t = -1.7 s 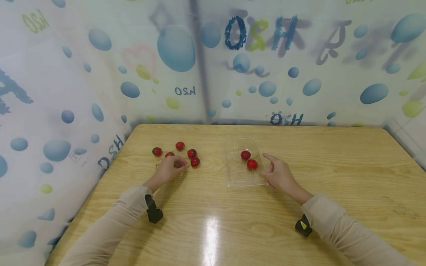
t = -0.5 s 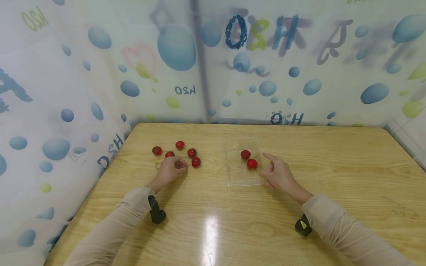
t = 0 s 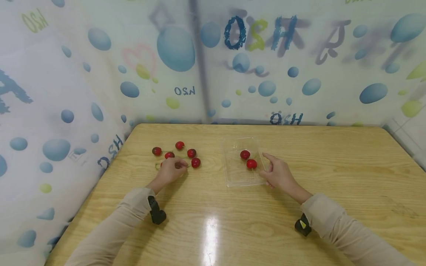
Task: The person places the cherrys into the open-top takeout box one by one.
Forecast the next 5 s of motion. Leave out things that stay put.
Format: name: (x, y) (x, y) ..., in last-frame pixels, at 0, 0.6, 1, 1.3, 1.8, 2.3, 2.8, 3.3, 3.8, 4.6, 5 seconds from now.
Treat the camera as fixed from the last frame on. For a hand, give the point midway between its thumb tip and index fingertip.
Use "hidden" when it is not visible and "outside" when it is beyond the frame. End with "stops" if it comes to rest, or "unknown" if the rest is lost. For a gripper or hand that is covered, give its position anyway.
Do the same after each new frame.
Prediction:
dark red cherry: (196, 163) (196, 160) (198, 166) (197, 166) (197, 164) (197, 162) (194, 160) (194, 158) (195, 158) (206, 161) (213, 160)
left hand: (183, 168) (185, 167) (185, 169) (185, 170) (186, 171) (185, 171) (187, 170) (187, 167) (191, 164) (202, 158) (209, 156)

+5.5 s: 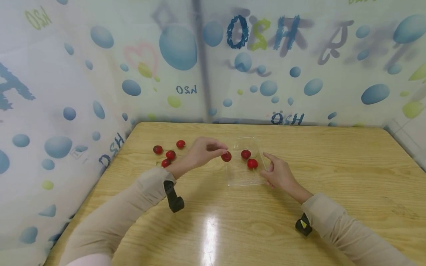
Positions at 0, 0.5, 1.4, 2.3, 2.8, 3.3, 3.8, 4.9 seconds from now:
dark red cherry: (226, 156) (238, 156) (243, 161) (245, 172) (240, 173) stops
left hand: (223, 151) (237, 149) (244, 154) (246, 165) (243, 162) (242, 160) (241, 157) (234, 148)

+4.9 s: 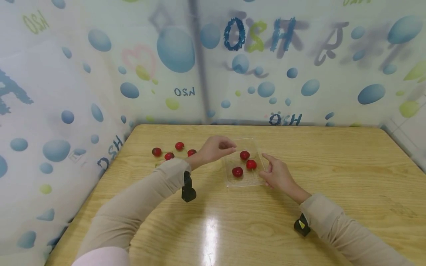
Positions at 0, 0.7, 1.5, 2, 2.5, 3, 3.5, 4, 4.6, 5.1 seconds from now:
left hand: (232, 149) (218, 148) (198, 140) (188, 138) (181, 145) (180, 150) (180, 152) (179, 153) (179, 156) (180, 159)

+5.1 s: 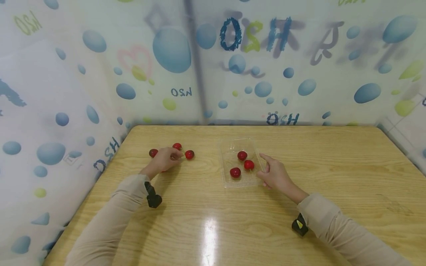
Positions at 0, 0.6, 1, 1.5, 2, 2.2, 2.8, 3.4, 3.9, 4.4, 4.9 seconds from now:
red cherry: (190, 154) (190, 154) (190, 154) (190, 154) (190, 154) (190, 154) (190, 154) (191, 154) (191, 155) (198, 153) (205, 153)
left hand: (177, 160) (177, 160) (178, 162) (180, 163) (180, 164) (180, 164) (180, 163) (179, 160) (181, 157) (187, 154) (194, 154)

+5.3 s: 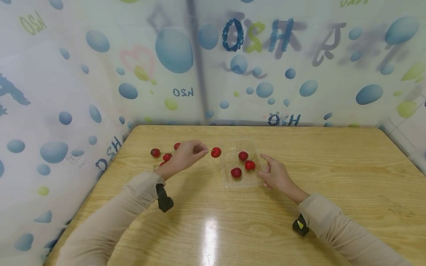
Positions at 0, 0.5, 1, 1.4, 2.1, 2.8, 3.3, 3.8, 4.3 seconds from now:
red cherry: (216, 152) (227, 151) (239, 150) (244, 160) (245, 163) (241, 165) (244, 167) stops
left hand: (204, 153) (215, 151) (228, 148) (233, 156) (237, 156) (237, 157) (239, 158) stops

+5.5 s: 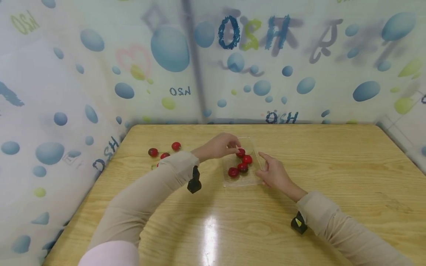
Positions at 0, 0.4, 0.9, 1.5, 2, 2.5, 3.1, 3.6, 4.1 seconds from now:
left hand: (236, 150) (226, 149) (221, 151) (206, 153) (185, 150) (167, 150) (153, 157) (148, 163) (149, 164)

